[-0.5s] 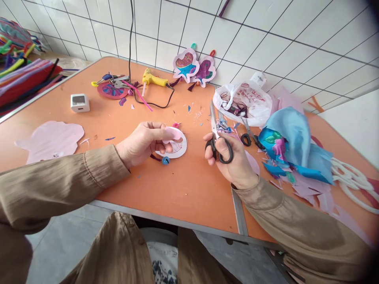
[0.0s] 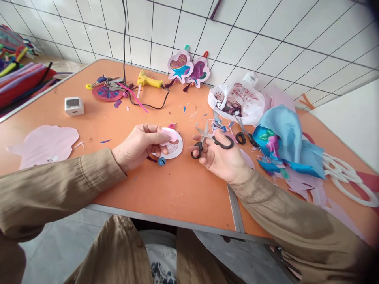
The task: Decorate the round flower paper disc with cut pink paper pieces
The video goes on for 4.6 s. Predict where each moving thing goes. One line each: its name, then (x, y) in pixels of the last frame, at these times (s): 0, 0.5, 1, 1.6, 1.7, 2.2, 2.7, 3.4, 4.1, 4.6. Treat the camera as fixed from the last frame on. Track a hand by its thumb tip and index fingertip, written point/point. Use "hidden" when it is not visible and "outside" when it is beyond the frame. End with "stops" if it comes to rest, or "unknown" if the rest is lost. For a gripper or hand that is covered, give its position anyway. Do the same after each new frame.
large black-handled scissors: (207, 138) (210, 131) (201, 135) (196, 140) (196, 139) (194, 135) (202, 135) (188, 154) (184, 154) (184, 154)
small pink paper piece: (171, 136) (173, 145) (180, 150) (176, 158) (176, 157) (177, 156) (179, 152) (176, 143) (173, 144) (172, 143)
left hand: (177, 139)/(172, 143) (181, 146)/(173, 150) (185, 154)/(176, 160) (181, 155)/(175, 161) (181, 155)/(175, 162) (183, 153)/(176, 160) (183, 148)/(177, 157) (181, 141)/(175, 151) stops
right hand: (210, 127)/(197, 138) (189, 150)/(196, 138) (181, 152)/(188, 140) (175, 159)/(185, 145) (177, 157)/(186, 142) (176, 154)/(183, 141) (197, 142)/(190, 141) (184, 166)/(178, 163) (180, 166)/(180, 164) (181, 165)/(180, 165)

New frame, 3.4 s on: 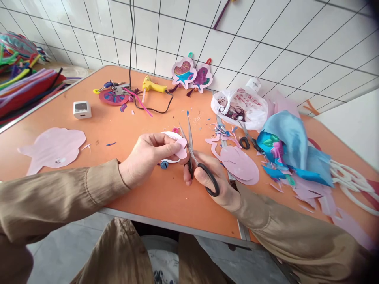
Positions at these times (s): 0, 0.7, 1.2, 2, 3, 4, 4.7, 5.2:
small pink paper piece: (181, 148) (178, 148) (178, 147) (177, 147) (176, 147) (175, 148) (172, 149) (169, 150)
left hand: (186, 145)/(180, 155) (186, 145)/(179, 155) (186, 145)/(178, 154) (184, 145)/(178, 153) (182, 144)/(176, 151) (183, 144)/(175, 153) (184, 146)/(174, 152) (182, 147)/(171, 154)
right hand: (190, 170)/(183, 166) (186, 170)/(184, 168) (186, 169)/(184, 169) (184, 170)/(184, 170) (185, 169)/(185, 170) (186, 169)/(186, 170) (186, 170)/(186, 171) (187, 173)/(185, 174)

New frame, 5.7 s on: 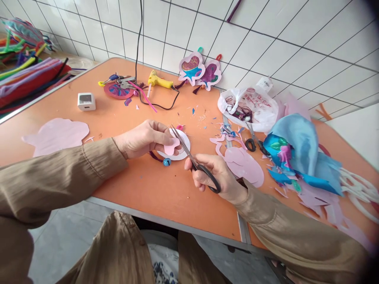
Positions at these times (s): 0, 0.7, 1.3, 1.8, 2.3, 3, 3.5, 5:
large black-handled scissors: (192, 159) (225, 130) (217, 132) (207, 135) (207, 132) (198, 156) (192, 156) (188, 154)
small pink paper piece: (171, 146) (177, 136) (183, 146) (185, 156) (186, 155) (183, 144) (182, 142) (180, 142)
left hand: (183, 146)/(173, 147) (183, 132)/(175, 139) (189, 144)/(181, 152) (186, 132)/(186, 149) (193, 158)/(185, 164) (186, 142)/(176, 153) (187, 140)/(179, 152) (182, 141)/(177, 153)
right hand: (190, 174)/(188, 172) (215, 134)/(209, 134) (187, 146)/(202, 136) (186, 151)/(196, 138) (190, 147)/(196, 138) (199, 170)/(189, 164) (189, 169)/(184, 165) (183, 167)/(182, 166)

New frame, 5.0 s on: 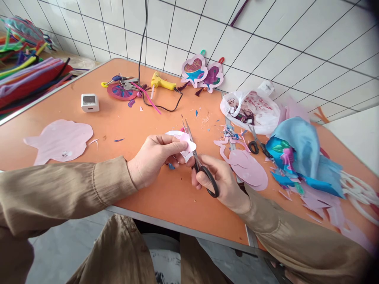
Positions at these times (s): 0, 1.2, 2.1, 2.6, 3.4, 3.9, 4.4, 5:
large black-handled scissors: (197, 158) (199, 156) (217, 141) (217, 140) (214, 164) (213, 167) stops
small pink paper piece: (188, 145) (187, 144) (192, 155) (194, 153) (192, 149) (191, 152) stops
left hand: (189, 144)/(186, 157) (191, 143)/(184, 156) (199, 153)/(193, 164) (202, 159)/(192, 163) (195, 154)/(185, 156) (191, 157)/(187, 159) stops
right hand: (194, 172)/(189, 170) (189, 167)/(191, 165) (194, 155)/(202, 145) (195, 154)/(203, 144) (213, 175)/(199, 168) (208, 180)/(199, 173) (206, 179)/(202, 174) (203, 179)/(203, 175)

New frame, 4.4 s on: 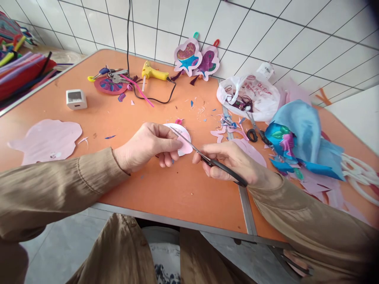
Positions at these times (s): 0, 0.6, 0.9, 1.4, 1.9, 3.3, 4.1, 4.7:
left hand: (185, 149)/(180, 152) (184, 149)/(178, 153) (184, 148)/(179, 154) (186, 146)/(179, 153) (185, 147)/(179, 151) (188, 145)/(179, 149) (192, 152)/(182, 153) (192, 152)/(185, 155)

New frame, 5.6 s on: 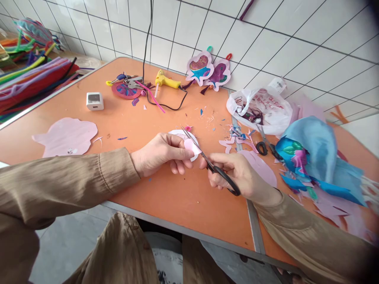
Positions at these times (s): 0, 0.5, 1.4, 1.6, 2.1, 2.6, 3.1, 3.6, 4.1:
small pink paper piece: (191, 148) (192, 148) (190, 146) (190, 145) (188, 144) (186, 142) (184, 142) (180, 140) (178, 139)
left hand: (203, 160)/(194, 159) (197, 157)/(187, 159) (192, 156)/(180, 156) (191, 155)/(180, 155) (188, 153)/(177, 153) (186, 147)/(174, 149) (185, 145)/(171, 147) (180, 141)/(172, 143) (180, 138)/(171, 142)
right hand: (200, 177)/(203, 170) (206, 178)/(205, 172) (208, 177)/(207, 169) (207, 175)/(207, 169) (211, 175)/(210, 170) (209, 176)/(212, 172) (209, 176)/(210, 172) (209, 179)/(209, 174) (208, 180)/(209, 174)

